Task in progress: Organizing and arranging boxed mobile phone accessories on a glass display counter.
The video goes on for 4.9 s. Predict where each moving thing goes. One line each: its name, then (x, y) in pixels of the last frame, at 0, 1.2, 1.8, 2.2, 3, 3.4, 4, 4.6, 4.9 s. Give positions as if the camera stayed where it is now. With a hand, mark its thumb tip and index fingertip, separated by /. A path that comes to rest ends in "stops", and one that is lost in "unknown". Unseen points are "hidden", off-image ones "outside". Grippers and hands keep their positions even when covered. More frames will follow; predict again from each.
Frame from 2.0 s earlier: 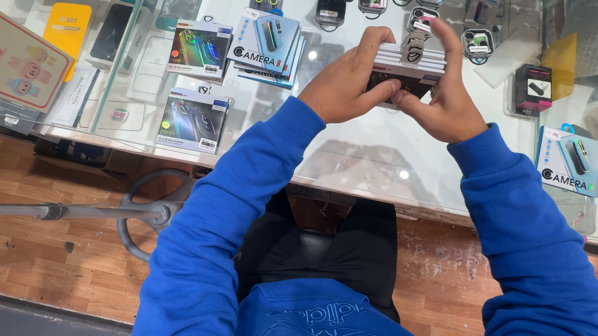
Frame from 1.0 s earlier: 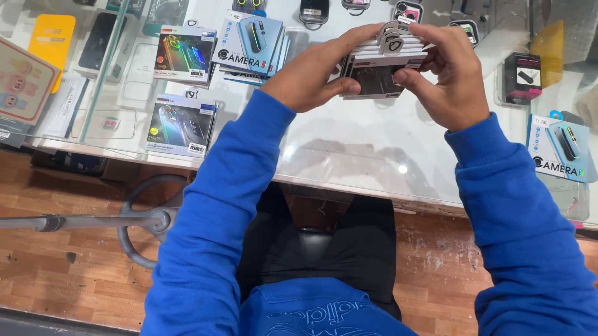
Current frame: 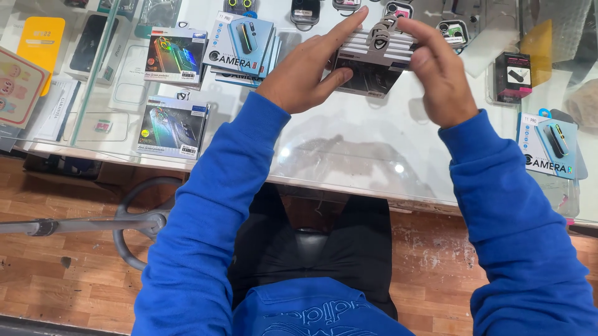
stack of lens protector boxes: (374, 62) (368, 59) (376, 59) (375, 57) (364, 57) (370, 56) (373, 65) (357, 57) (367, 59)
black lens protector box: hidden hidden hidden hidden hidden hidden hidden (393, 61) (464, 17)
left hand: (347, 73)/(360, 11) (340, 59)/(353, 18) (348, 63)/(352, 9) (350, 65)/(363, 23) (341, 55)/(351, 21) (350, 57)/(353, 11) (352, 64)/(356, 29) (341, 58)/(349, 26) (345, 59)/(354, 28)
right hand: (406, 61)/(400, 22) (450, 28)/outside (374, 78)/(392, 28) (372, 77)/(397, 22) outside (416, 45)/(398, 38) (372, 86)/(388, 35) (424, 56)/(436, 13) (479, 14)/outside

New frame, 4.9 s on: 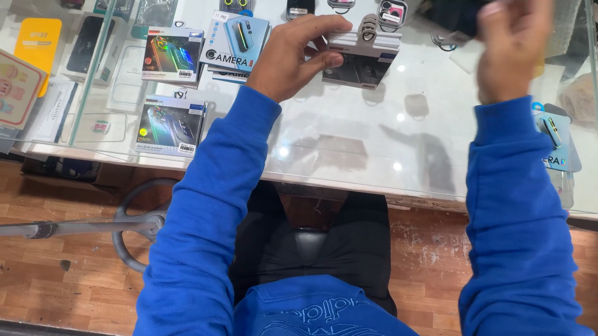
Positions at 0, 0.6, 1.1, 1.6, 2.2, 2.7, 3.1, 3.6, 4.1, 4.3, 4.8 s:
stack of lens protector boxes: (360, 58) (368, 59) (346, 54) (347, 57) (357, 58) (373, 42) (373, 63) (370, 54) (361, 51) (366, 55) (372, 53)
black lens protector box: hidden hidden hidden hidden hidden hidden hidden (374, 65) (468, 26) (410, 25) hidden
left hand: (338, 58)/(346, 27) (347, 58)/(336, 16) (380, 84)/(344, 2) (369, 106)/(353, 7) (372, 100)/outside (382, 95)/(342, 0) (349, 67)/(357, 32) (341, 75)/(352, 24) (336, 66)/(347, 22) (339, 67)/(350, 23) (347, 70)/(356, 9)
right hand: (468, 12)/outside (370, 79)/(386, 38) (338, 111)/(361, 41) (360, 86)/(376, 33) (380, 71)/(383, 13) (378, 58)/(387, 31) (391, 64)/(399, 26) (387, 62)/(410, 33) (511, 2)/outside (430, 30)/(427, 13) (381, 69)/(389, 22)

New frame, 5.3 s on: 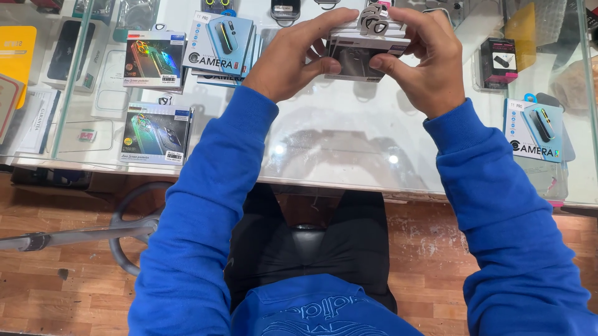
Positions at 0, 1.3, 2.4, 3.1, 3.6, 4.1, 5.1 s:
stack of lens protector boxes: (364, 51) (366, 53) (354, 45) (365, 49) (357, 47) (348, 46) (345, 47)
left hand: (334, 65)/(353, 15) (340, 60)/(352, 7) (329, 47)/(342, 6) (341, 52)/(353, 15) (336, 55)/(346, 17) (334, 41)/(340, 11) (340, 49)/(345, 14)
right hand: (371, 59)/(394, 10) (408, 32)/(391, 15) outside (404, 27)/(393, 11) (370, 57)/(407, 25) (471, 1)/outside (369, 57)/(398, 17)

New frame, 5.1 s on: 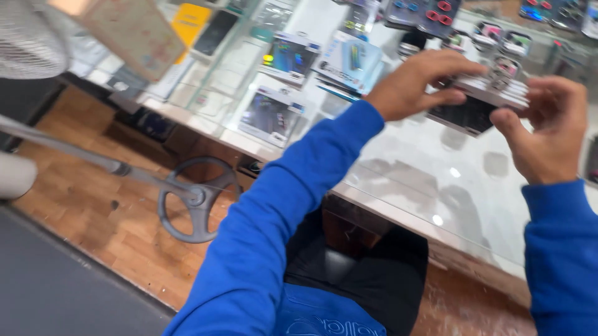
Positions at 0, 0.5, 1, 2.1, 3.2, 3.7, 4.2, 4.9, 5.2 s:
stack of lens protector boxes: (477, 103) (487, 106) (479, 98) (491, 109) (492, 105) (499, 111) (502, 111) (494, 106) (490, 99)
black lens protector box: hidden (493, 115) (551, 96) hidden hidden hidden hidden hidden hidden
black lens protector box: hidden hidden hidden hidden hidden hidden hidden (505, 115) outside
left hand: (474, 103)/(493, 75) (467, 98)/(488, 70) (459, 95)/(483, 69) (468, 107)/(492, 77) (470, 104)/(488, 74) (473, 107)/(492, 75) (472, 111)/(494, 72) (470, 103)/(489, 74) (467, 95)/(486, 69)
right hand: (496, 119)/(542, 93) (505, 114)/(544, 84) (577, 93)/(574, 77) (536, 114)/(546, 88) (583, 146)/(583, 129) (535, 119)/(546, 82) (493, 125)/(517, 97) (516, 119)/(548, 95) outside

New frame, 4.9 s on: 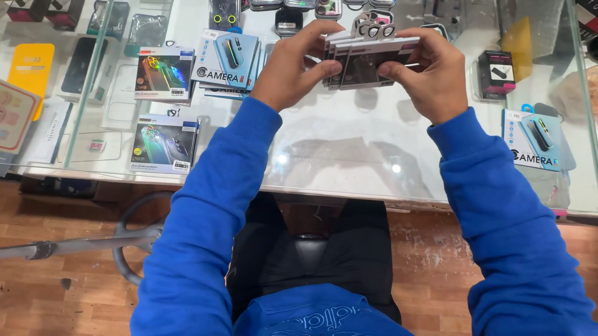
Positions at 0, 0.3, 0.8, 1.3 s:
black lens protector box: (374, 65) (452, 17) hidden hidden
left hand: (337, 65)/(339, 32) (329, 58)/(333, 28) (340, 66)/(348, 21) (347, 74)/(338, 5)
right hand: (384, 66)/(400, 35) outside (409, 57)/(393, 39) (366, 80)/(372, 43)

